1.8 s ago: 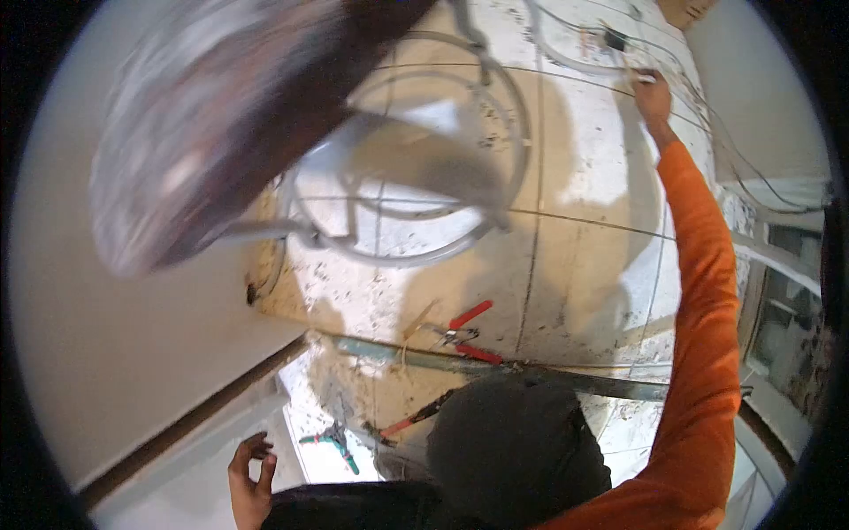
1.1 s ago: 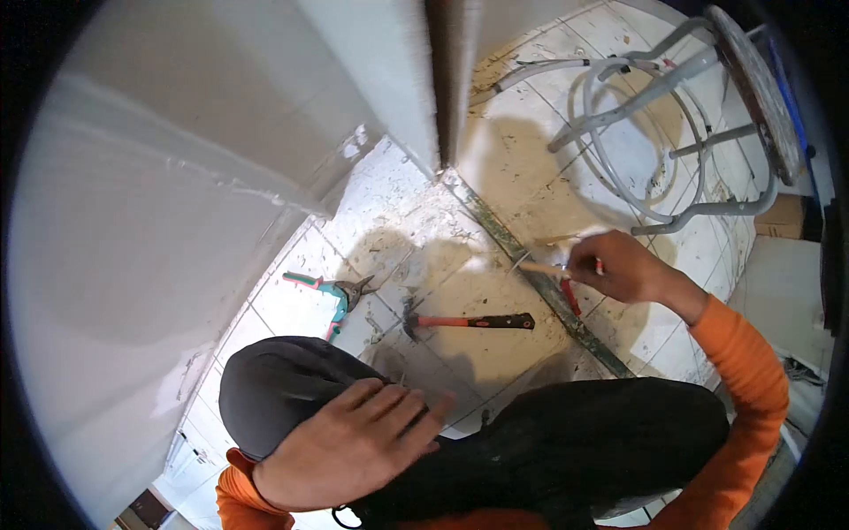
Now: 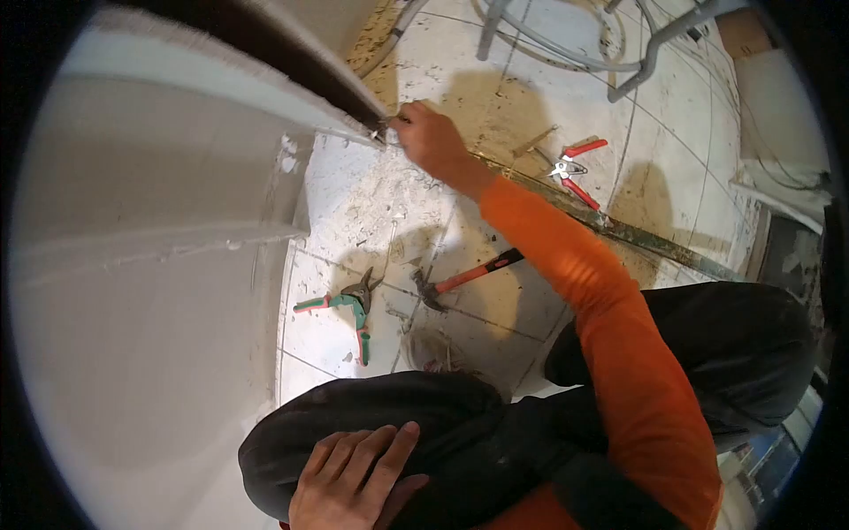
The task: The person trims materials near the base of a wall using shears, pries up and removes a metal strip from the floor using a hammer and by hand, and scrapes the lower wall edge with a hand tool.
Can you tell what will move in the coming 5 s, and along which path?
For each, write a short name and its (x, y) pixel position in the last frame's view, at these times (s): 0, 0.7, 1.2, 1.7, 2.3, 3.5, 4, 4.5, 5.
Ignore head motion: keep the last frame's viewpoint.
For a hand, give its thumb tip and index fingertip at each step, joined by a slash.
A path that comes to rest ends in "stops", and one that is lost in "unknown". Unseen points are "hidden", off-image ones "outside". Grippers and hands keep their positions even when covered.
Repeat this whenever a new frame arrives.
thin wooden stick: (389, 121) hidden hidden hidden hidden (392, 124) (408, 137) (398, 127) hidden
left hand: (413, 477)/(412, 426) (446, 425)/(459, 358) (447, 429)/(458, 357) (430, 442)/(440, 372) (437, 431)/(447, 358) (442, 462)/(440, 394) (430, 466)/(433, 399) (425, 478)/(429, 415) (432, 463)/(438, 395)
right hand: (404, 134)/(392, 122) (408, 142)/(403, 133) (399, 132)/(394, 124) (398, 134)/(389, 125) (401, 128)/(392, 123) (409, 134)/(401, 133) (435, 141)/(420, 138) (428, 138)/(418, 133) (392, 138)/(392, 136)

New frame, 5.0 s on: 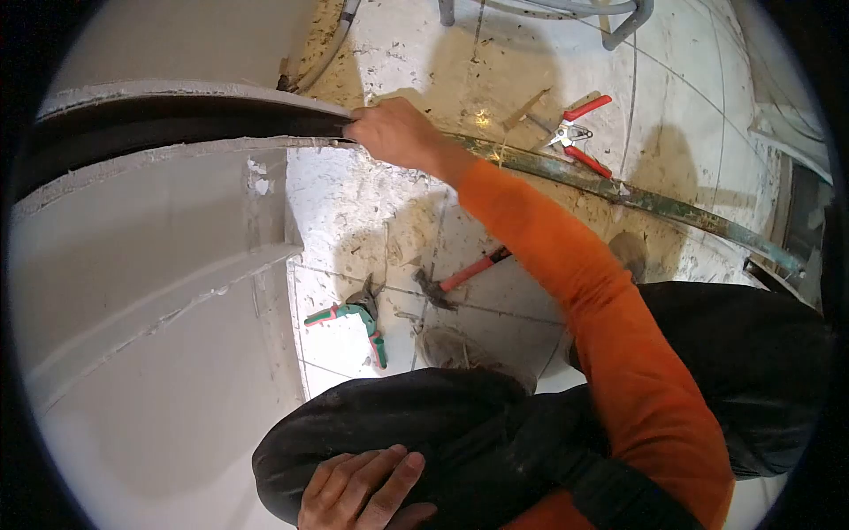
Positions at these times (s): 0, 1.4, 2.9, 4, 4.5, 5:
thin wooden stick: hidden (467, 146) (382, 143) (403, 148) (417, 154) (431, 160)
left hand: (424, 507)/(416, 457) (416, 529)/(411, 498) outside/(398, 526) outside/(399, 521) outside outside
right hand: (361, 137)/(361, 134) (456, 143)/(457, 136) (406, 151)/(394, 141) (421, 151)/(414, 140) (461, 172)/(462, 161) (445, 184)/(442, 170)

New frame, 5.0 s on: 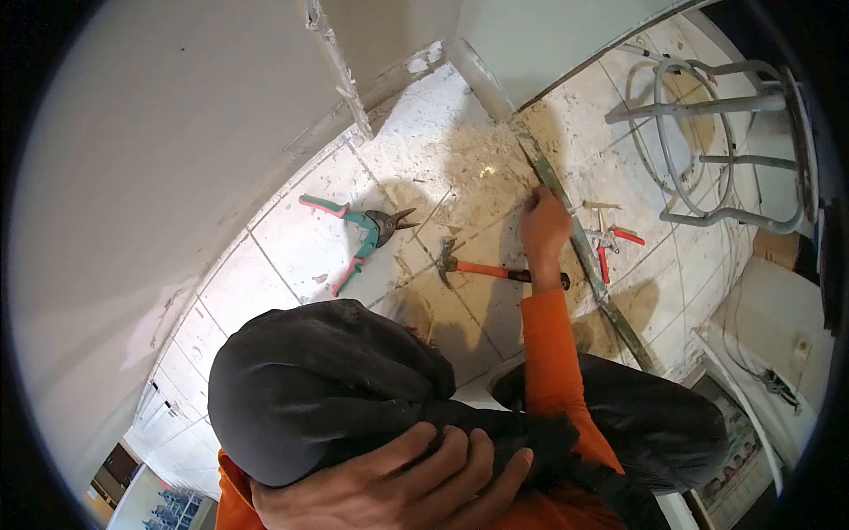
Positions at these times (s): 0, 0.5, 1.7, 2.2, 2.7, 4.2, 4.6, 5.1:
thin wooden stick: (543, 182) (545, 193) (529, 158) (525, 156) (529, 164) hidden hidden hidden
left hand: (456, 495)/(520, 458) (446, 503)/(507, 466) (448, 498)/(508, 462) (448, 511)/(504, 470) (451, 516)/(500, 471) (450, 506)/(504, 471) (463, 518)/(506, 472) (468, 517)/(503, 467)
right hand: (533, 203)/(536, 193) (547, 204)/(552, 196) (536, 182)/(538, 172) (532, 181)/(533, 170) (538, 183)/(537, 174) (491, 173)/(496, 166) (487, 161)/(489, 153) (524, 170)/(524, 161)

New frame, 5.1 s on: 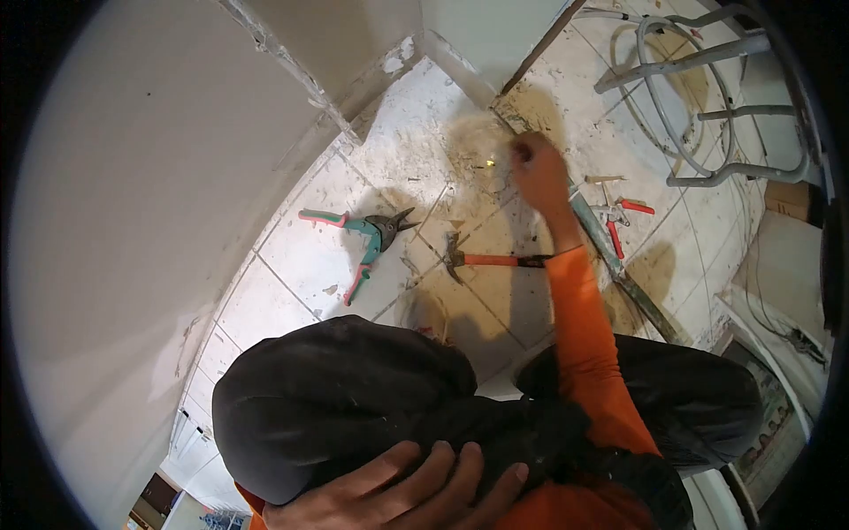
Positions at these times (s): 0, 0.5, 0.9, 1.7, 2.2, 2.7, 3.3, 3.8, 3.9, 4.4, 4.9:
thin wooden stick: hidden (541, 134) (540, 132) (527, 112) (526, 108) (548, 95) (561, 97) (556, 120) hidden hidden hidden
left hand: (480, 522)/(512, 469) (485, 508)/(518, 457) (508, 487)/(542, 434) (587, 384)/(617, 295) (599, 344)/(624, 259) (597, 352)/(622, 267) (584, 383)/(622, 294) (548, 440)/(599, 357) (541, 453)/(587, 373) (493, 500)/(536, 445) (459, 527)/(494, 484)
right hand: (517, 152)/(516, 144) (558, 143)/(556, 138) (556, 142)/(552, 134) (558, 128)/(558, 128) (560, 123)/(557, 122) (571, 119)/(569, 115) (573, 121)/(571, 118) (565, 129)/(568, 126) (566, 124)/(568, 121) (538, 131)/(539, 126) (549, 130)/(546, 125)

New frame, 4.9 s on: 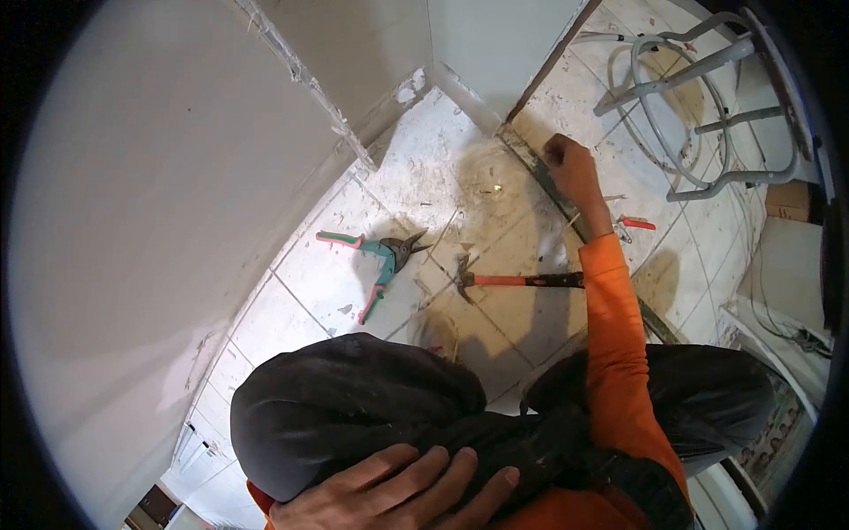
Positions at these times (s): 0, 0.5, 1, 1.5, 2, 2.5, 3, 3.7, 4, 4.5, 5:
red-handled shears: (620, 228) (620, 228) (615, 236) (625, 212) (486, 180) (309, 166) (438, 144) (551, 131) (534, 121) (525, 124) (528, 125)
left hand: (471, 517)/(504, 470) (465, 520)/(492, 477) outside/(498, 477) (477, 506)/(510, 478) (345, 345)/(337, 279) (315, 208)/(353, 198) (432, 172)/(439, 185) (548, 134)/(571, 137) (536, 132)/(555, 133) (539, 138)/(560, 138) (538, 141)/(559, 140)
right hand: (551, 155)/(548, 150) (607, 144)/(612, 138) (625, 265)/(624, 213) (635, 219)/(640, 210) (493, 218)/(520, 196) (303, 220)/(323, 180) (465, 177)/(445, 188) (557, 135)/(574, 123) (541, 124)/(563, 115) (529, 127)/(554, 122) (526, 126)/(555, 114)

